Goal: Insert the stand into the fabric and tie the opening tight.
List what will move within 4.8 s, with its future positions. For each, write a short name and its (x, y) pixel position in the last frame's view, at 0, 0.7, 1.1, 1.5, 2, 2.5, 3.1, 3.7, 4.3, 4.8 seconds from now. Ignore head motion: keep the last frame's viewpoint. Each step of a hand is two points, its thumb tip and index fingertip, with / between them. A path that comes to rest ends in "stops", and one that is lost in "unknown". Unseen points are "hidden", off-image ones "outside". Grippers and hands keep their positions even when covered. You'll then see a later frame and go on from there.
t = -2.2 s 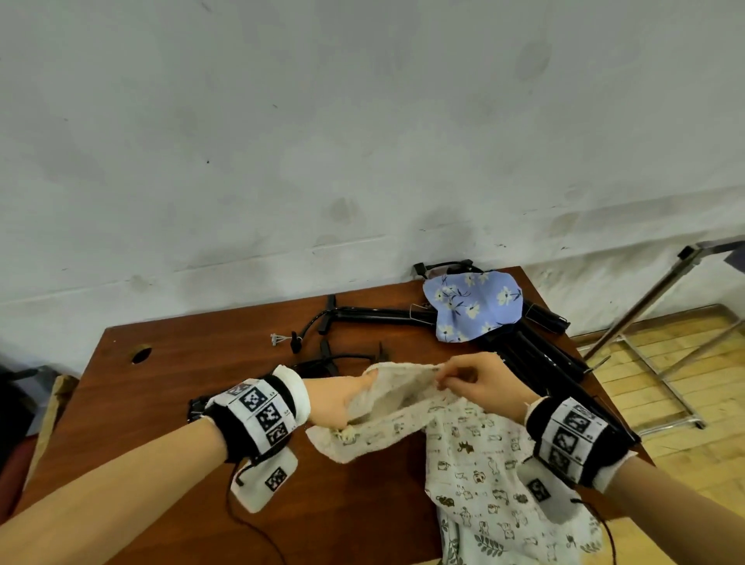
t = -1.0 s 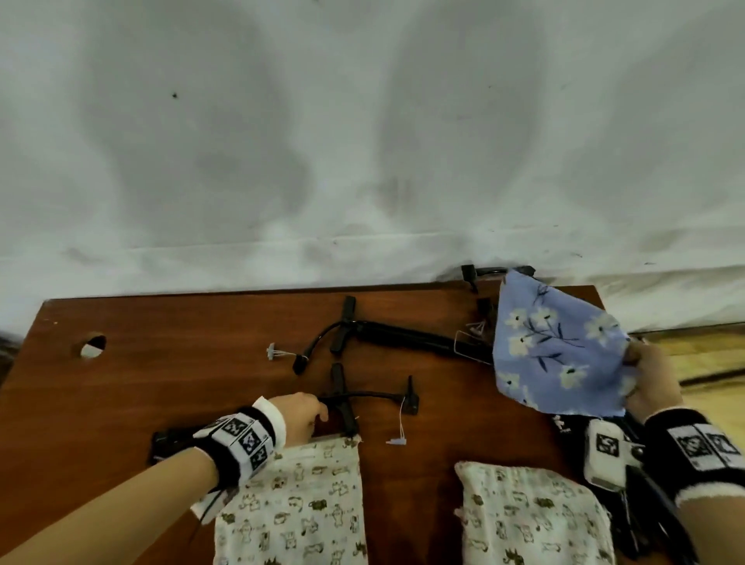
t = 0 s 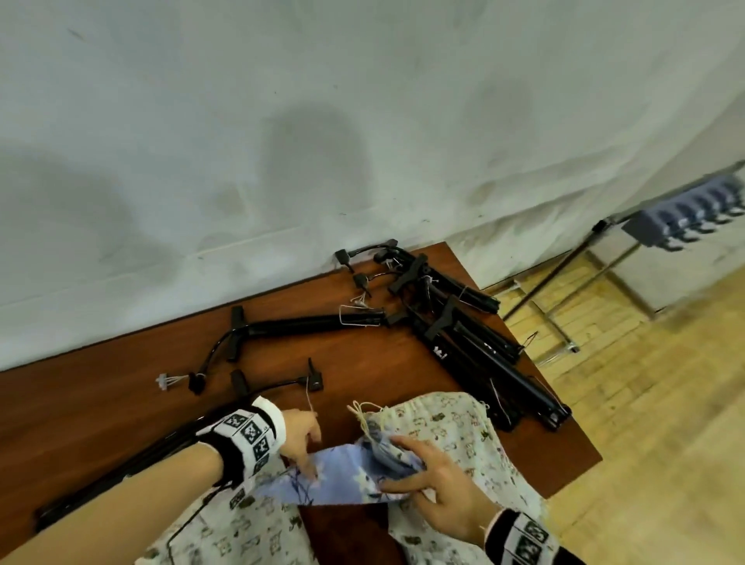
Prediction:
blue floral drawstring bag: (347, 472) (422, 420) (418, 456) (417, 487) (356, 458) (359, 440) (323, 406) (296, 418) (328, 413) (333, 385)
white printed cloth bag: (239, 530) (239, 530) (239, 530) outside outside outside (233, 543) stops
left hand: (316, 479)/(315, 447) (367, 397)/(395, 411) (419, 466)/(417, 462) (271, 493)/(280, 476) (247, 483)/(255, 471) (259, 519)/(248, 511) (279, 411)/(261, 427) (260, 329)/(281, 343) (322, 470)/(301, 399) (314, 415)/(337, 393)
right hand: (411, 484)/(379, 485) (477, 414)/(471, 391) (418, 462)/(413, 462) (452, 477)/(462, 479) (360, 411)/(362, 420) (355, 402)/(378, 424) (393, 339)/(387, 357) (338, 454)/(327, 464) (353, 450)/(348, 449) (367, 377)/(400, 351)

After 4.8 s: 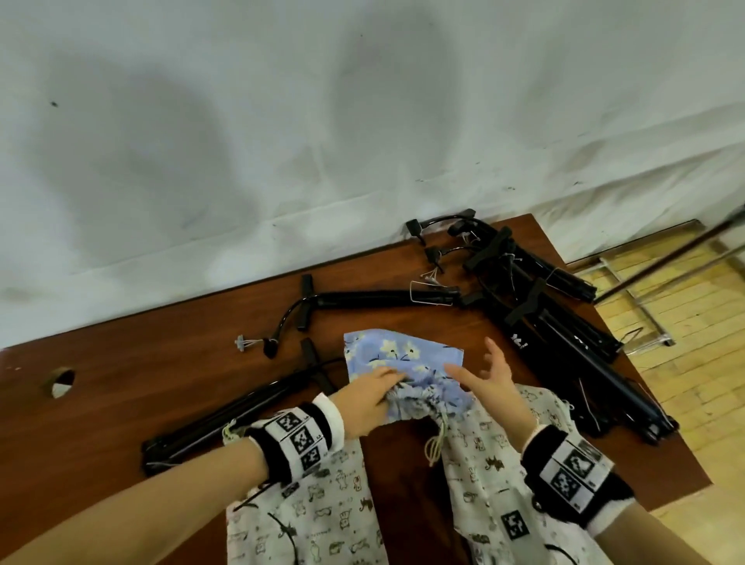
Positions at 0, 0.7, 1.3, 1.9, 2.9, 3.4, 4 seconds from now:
blue floral drawstring bag: (407, 370) (385, 403) (379, 402) (390, 382) (403, 354) (409, 344) (379, 351)
bunch of white printed cloth bags: (506, 472) (506, 472) (495, 470) (440, 511) (435, 440) stops
black pump with T-handle: (600, 367) (600, 367) (600, 367) (600, 367) (600, 367) (556, 374) (536, 378)
black pump with T-handle: (545, 363) (545, 363) (545, 363) (545, 363) (507, 365) (512, 381) hidden
left hand: (384, 396)/(407, 375) (340, 361)/(344, 362) (336, 328)/(344, 333) (349, 314)/(362, 320) (377, 296)/(395, 299) (381, 290)/(406, 291) (348, 336)/(353, 337)
right hand: (443, 365)/(478, 338) (432, 435)/(428, 434) (540, 442)/(560, 428) (484, 470)/(467, 422) (518, 402)/(530, 370) (561, 389)/(564, 365) (450, 315)/(435, 282)

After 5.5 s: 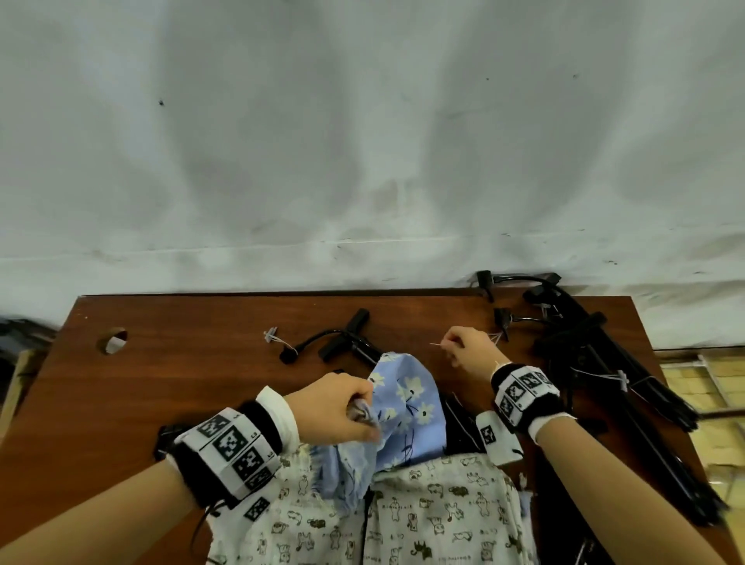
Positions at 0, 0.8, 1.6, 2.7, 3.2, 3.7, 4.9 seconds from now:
blue floral drawstring bag: (388, 425) (494, 535) outside outside outside outside outside
black pump with T-handle: (588, 501) hidden hidden hidden hidden (613, 558) outside
left hand: (380, 428)/(353, 413) (505, 450)/(496, 465) outside/(501, 484) outside (381, 523)/(389, 534) (418, 491)/(427, 481) (607, 461)/(671, 415)
right hand: (443, 342)/(443, 350) (527, 465)/(493, 452) (644, 562)/outside outside outside (623, 543)/(622, 519) outside

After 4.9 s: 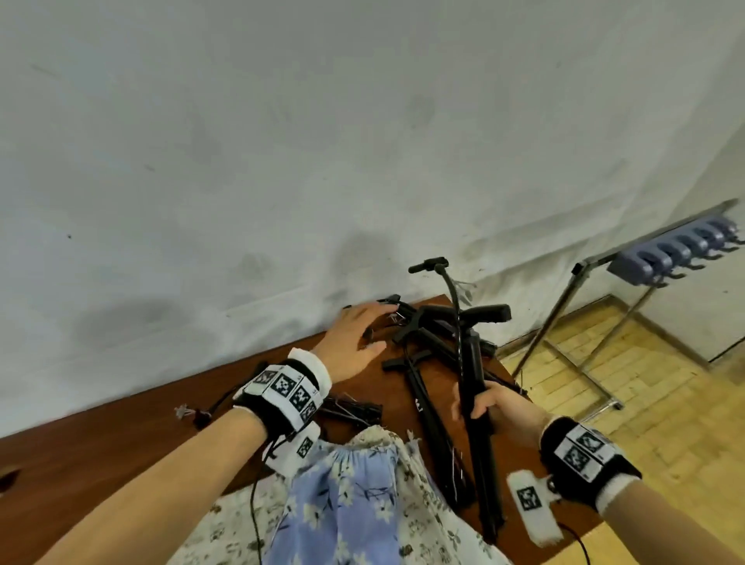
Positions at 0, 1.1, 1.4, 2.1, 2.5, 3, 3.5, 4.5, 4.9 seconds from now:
blue floral drawstring bag: (343, 507) (343, 507) (343, 507) (343, 507) (340, 558) (308, 512) (339, 451) (357, 489) (364, 467)
black pump with T-handle: (477, 414) (427, 478) (410, 457) (445, 455) (461, 466) (430, 474) (457, 551) outside outside
left hand: (381, 342)/(395, 306) (374, 376)/(375, 388) (392, 392)/(399, 374) (318, 420)/(325, 427) (329, 453)/(337, 444) (360, 403)/(332, 408) (338, 395)/(350, 397) (316, 507)/(374, 478) (336, 548)/(410, 531)
right hand: (472, 416)/(459, 405) (393, 460)/(399, 435) (376, 402)/(383, 375) (430, 399)/(430, 397) (473, 423)/(464, 408) (406, 455)/(405, 434) (394, 556)/(389, 524) (368, 559)/outside (399, 467)/(402, 484)

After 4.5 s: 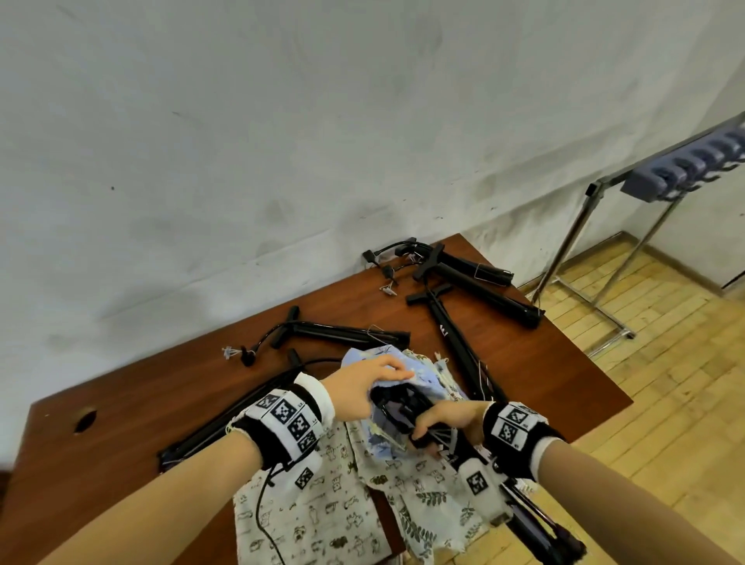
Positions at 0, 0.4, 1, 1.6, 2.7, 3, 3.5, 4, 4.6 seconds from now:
blue floral drawstring bag: (402, 379) (407, 358) (411, 341) (339, 347) (453, 419) (452, 438) (435, 431) (429, 429) (447, 410)
black pump with T-handle: (471, 466) (467, 463) (487, 455) (409, 382) (465, 322) (462, 377) (442, 365) (442, 357) (433, 352)
left hand: (367, 397)/(414, 374) (389, 422)/(452, 403) (452, 456)/(466, 422) (395, 374)/(408, 355) (443, 281)/(459, 297) (436, 345)/(442, 348) (430, 357)/(438, 304) (454, 332)/(440, 328) (448, 325)/(429, 324)
right hand: (415, 437)/(415, 443) (430, 381)/(433, 396) (442, 372)/(437, 372) (445, 395)/(426, 373) (491, 259)/(454, 280) (453, 369)/(446, 332) (424, 355)/(429, 322) (471, 384)/(464, 342) (510, 330)/(520, 347)

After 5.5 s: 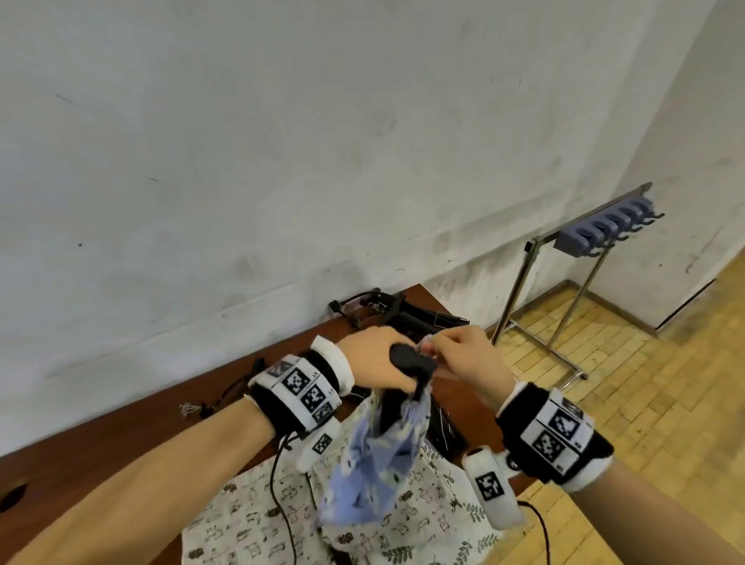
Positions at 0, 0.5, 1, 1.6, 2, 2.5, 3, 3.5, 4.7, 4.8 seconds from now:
blue floral drawstring bag: (376, 460) (376, 473) (372, 481) (359, 473) (361, 461) (364, 458) (367, 453) (373, 441) (524, 435) (529, 438)
black pump with T-handle: (396, 396) (387, 410) (374, 404) (361, 414) (390, 379) (388, 383) (393, 369) (405, 373) (518, 332) (514, 336)
left hand: (413, 385)/(402, 376) (390, 411)/(379, 404) (386, 431)/(381, 412) (371, 390)/(351, 400) (361, 349)/(360, 352) (373, 361)/(370, 345) (387, 371)/(386, 371) (419, 377)/(394, 338) (493, 301)/(506, 315) (490, 312)/(504, 324)
right hand: (430, 343)/(427, 357) (436, 336)/(460, 344) (362, 404)/(333, 328) (360, 372)/(343, 299) (372, 379)/(382, 302) (368, 357)/(362, 342) (396, 334)/(398, 352) (378, 325)/(393, 336) (501, 421)/(532, 373) (509, 416)/(521, 393)

